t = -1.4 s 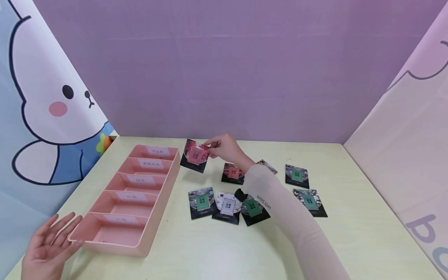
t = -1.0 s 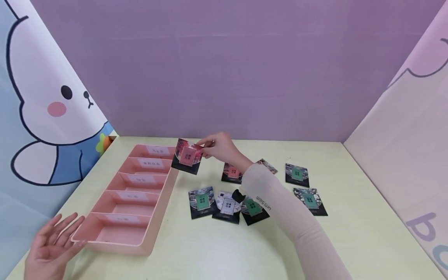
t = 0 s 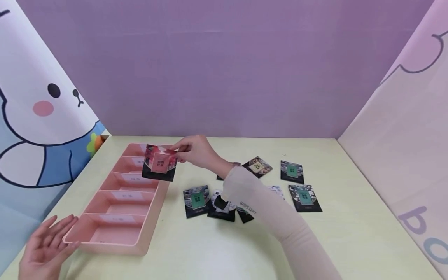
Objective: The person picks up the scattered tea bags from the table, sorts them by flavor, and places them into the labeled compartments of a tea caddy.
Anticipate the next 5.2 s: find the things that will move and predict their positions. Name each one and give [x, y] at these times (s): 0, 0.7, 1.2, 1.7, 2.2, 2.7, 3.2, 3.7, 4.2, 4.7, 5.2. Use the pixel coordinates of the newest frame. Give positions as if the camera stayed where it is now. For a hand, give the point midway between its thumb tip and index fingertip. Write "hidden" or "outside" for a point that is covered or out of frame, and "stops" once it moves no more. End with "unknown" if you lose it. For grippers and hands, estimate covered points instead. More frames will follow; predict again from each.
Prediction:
red and black tea bag: [160, 163] [146, 169] [138, 178] [134, 183] [135, 191] [133, 208] stops
right hand: [171, 153] [159, 160] [150, 168] [147, 174] [145, 183] [142, 202] [141, 207] [142, 211] [144, 212] [158, 201] [184, 189]

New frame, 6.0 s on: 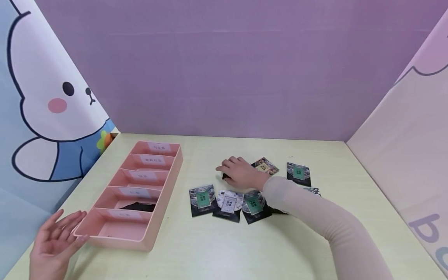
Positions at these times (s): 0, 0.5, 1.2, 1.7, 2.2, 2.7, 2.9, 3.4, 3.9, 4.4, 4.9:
red and black tea bag: [233, 172] [233, 172] [234, 171] [234, 171] [234, 172] [233, 171] [233, 169] [232, 164] [231, 163] [225, 160] [215, 162]
right hand: [219, 174] [232, 166] [238, 168] [238, 167] [236, 166] [236, 162] [237, 160] [238, 156] [236, 154] [232, 152] [221, 152]

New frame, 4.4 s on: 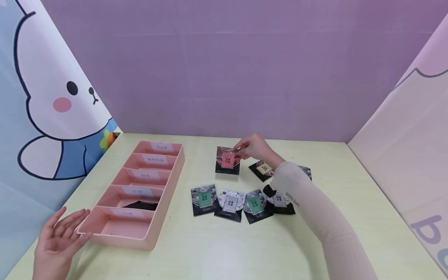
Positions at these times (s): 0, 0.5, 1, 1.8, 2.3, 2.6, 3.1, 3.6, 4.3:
red and black tea bag: [227, 160] [217, 162] [202, 168] [172, 178] [156, 183] [148, 189] [142, 192] [141, 200] [141, 203]
right hand: [234, 152] [224, 152] [209, 157] [180, 166] [164, 172] [157, 179] [151, 187] [150, 199] [152, 205]

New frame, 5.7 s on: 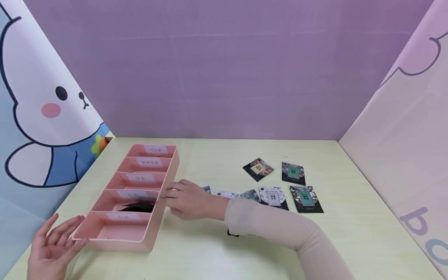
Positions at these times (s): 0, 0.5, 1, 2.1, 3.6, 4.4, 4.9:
yellow and black tea bag: [258, 169] [258, 169] [258, 169] [259, 168] [247, 157] [218, 150] [206, 144]
right hand: [163, 205] [195, 190] [227, 175] [260, 165] [253, 150] [225, 142] [214, 136]

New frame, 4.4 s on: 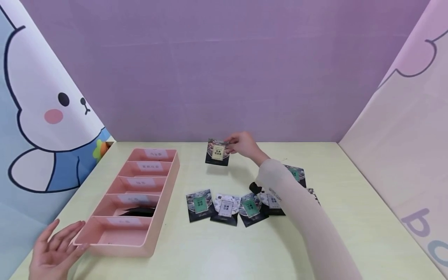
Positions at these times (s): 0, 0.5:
yellow and black tea bag: [218, 152] [206, 147]
right hand: [225, 145] [214, 139]

